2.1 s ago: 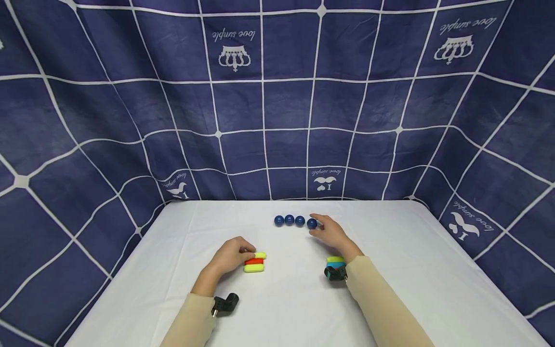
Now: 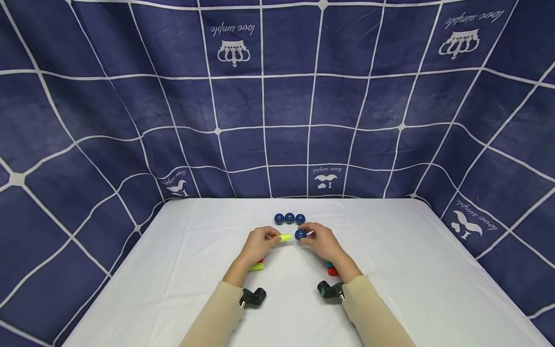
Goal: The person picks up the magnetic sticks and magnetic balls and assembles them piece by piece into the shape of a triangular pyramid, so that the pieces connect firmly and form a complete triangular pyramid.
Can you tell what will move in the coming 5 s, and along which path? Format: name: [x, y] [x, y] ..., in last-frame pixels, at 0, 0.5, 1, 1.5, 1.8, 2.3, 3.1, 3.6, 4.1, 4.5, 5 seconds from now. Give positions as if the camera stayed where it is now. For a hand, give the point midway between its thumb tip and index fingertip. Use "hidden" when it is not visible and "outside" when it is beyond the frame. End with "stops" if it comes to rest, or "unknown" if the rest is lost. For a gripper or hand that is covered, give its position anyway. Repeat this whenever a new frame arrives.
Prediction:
yellow-green magnetic stick: [336, 258] [336, 258] [336, 258] [336, 258] [336, 258] [334, 258] [319, 242] [308, 242] [303, 242] stops
left hand: [277, 239] [279, 244] [278, 247] [277, 248] [278, 246] [278, 247] [278, 246] [279, 246] [279, 246] [279, 247] [281, 251]
right hand: [296, 237] [294, 239] [296, 238] [320, 246] [328, 255] [330, 261] [315, 245] [304, 244] stops

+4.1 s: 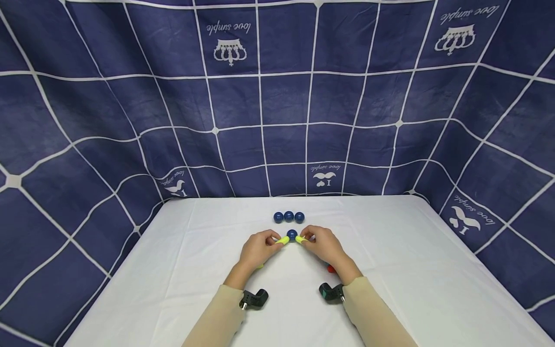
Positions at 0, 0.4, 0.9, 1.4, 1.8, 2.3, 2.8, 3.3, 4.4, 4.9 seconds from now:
yellow-green magnetic stick: [283, 241] [283, 241] [285, 246] [285, 257] [285, 259] [289, 257] stops
dark blue magnetic ball: [291, 235] [291, 235] [290, 235] [284, 242] stops
dark blue magnetic ball: [299, 217] [299, 217] [299, 217] [299, 217] [299, 217] [299, 217] [299, 217] [299, 217] [305, 231] [306, 233]
right hand: [299, 242] [296, 244] [300, 244] [296, 245] [295, 244] [296, 243] [300, 219] [295, 220] [301, 232] [303, 235]

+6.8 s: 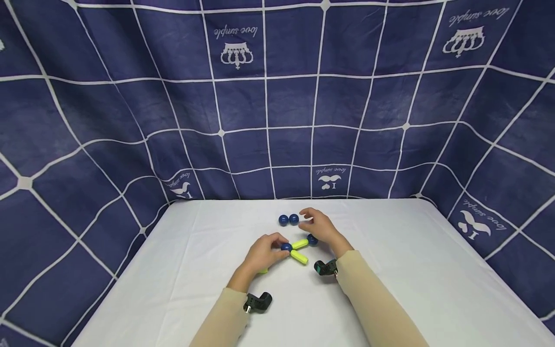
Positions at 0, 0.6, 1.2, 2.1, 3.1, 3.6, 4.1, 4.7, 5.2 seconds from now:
dark blue magnetic ball: [294, 219] [293, 219] [295, 222] [309, 231] [313, 261] stops
right hand: [297, 220] [290, 220] [294, 223] [307, 232] [311, 265] [312, 263] [315, 260] [335, 265] [336, 268]

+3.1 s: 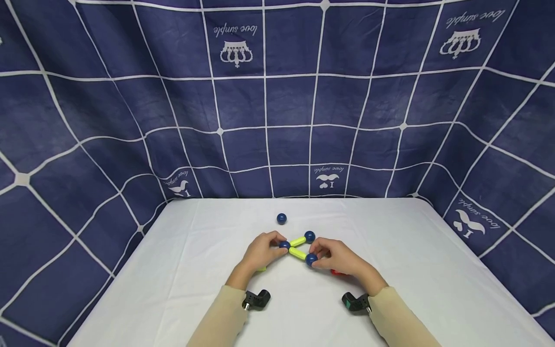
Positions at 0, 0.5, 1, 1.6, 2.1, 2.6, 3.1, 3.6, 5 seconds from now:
light blue magnetic stick: hidden hidden hidden [339, 263] [338, 262] [336, 255] [332, 246] [322, 235] [313, 242]
right hand: [309, 263] [310, 261] [313, 258] [332, 263] [333, 266] [330, 257] [326, 246] [319, 233] [310, 238]

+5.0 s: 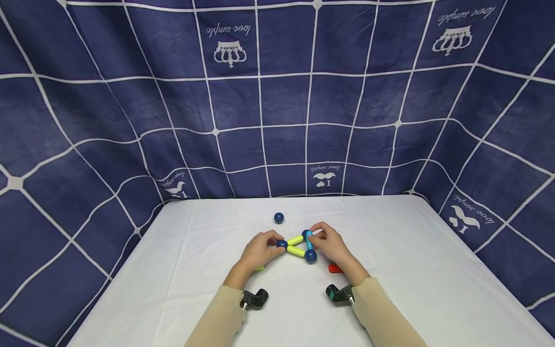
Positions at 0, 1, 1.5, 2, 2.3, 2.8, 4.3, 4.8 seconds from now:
dark blue magnetic ball: [310, 255] [310, 255] [310, 255] [310, 255] [310, 255] [310, 255] [303, 267] [302, 267]
light blue magnetic stick: [310, 241] [308, 245] [308, 246] [308, 246] [308, 246] [308, 246] [307, 253] [307, 253]
red magnetic stick: [336, 268] [336, 268] [336, 268] [336, 268] [335, 268] [334, 266] [315, 230] [313, 231]
right hand: [307, 237] [306, 244] [309, 244] [325, 262] [329, 271] [331, 273] [312, 229] [310, 232]

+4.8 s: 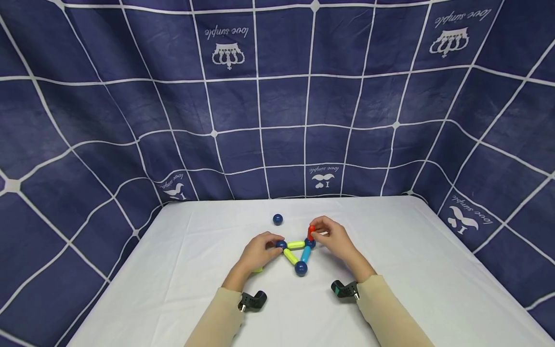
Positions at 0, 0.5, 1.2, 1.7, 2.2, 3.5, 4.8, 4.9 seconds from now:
dark blue magnetic ball: [310, 243] [309, 243] [309, 248] [309, 251] [309, 252] stops
dark blue magnetic ball: [301, 268] [300, 268] [292, 270] [284, 265] [284, 265] [282, 265] stops
light blue magnetic stick: [306, 254] [305, 254] [302, 258] [299, 258] stops
red magnetic stick: [311, 232] [311, 233] [311, 239] [312, 242] [312, 243] [311, 246] stops
red magnetic stick: hidden hidden hidden [252, 262] [250, 263] [262, 241] [288, 228] [288, 228]
left hand: [280, 247] [279, 246] [273, 240] [266, 236] [255, 258] [261, 241] [284, 226] [285, 227]
right hand: [309, 233] [308, 238] [307, 249] [309, 252] [309, 253] [306, 256] stops

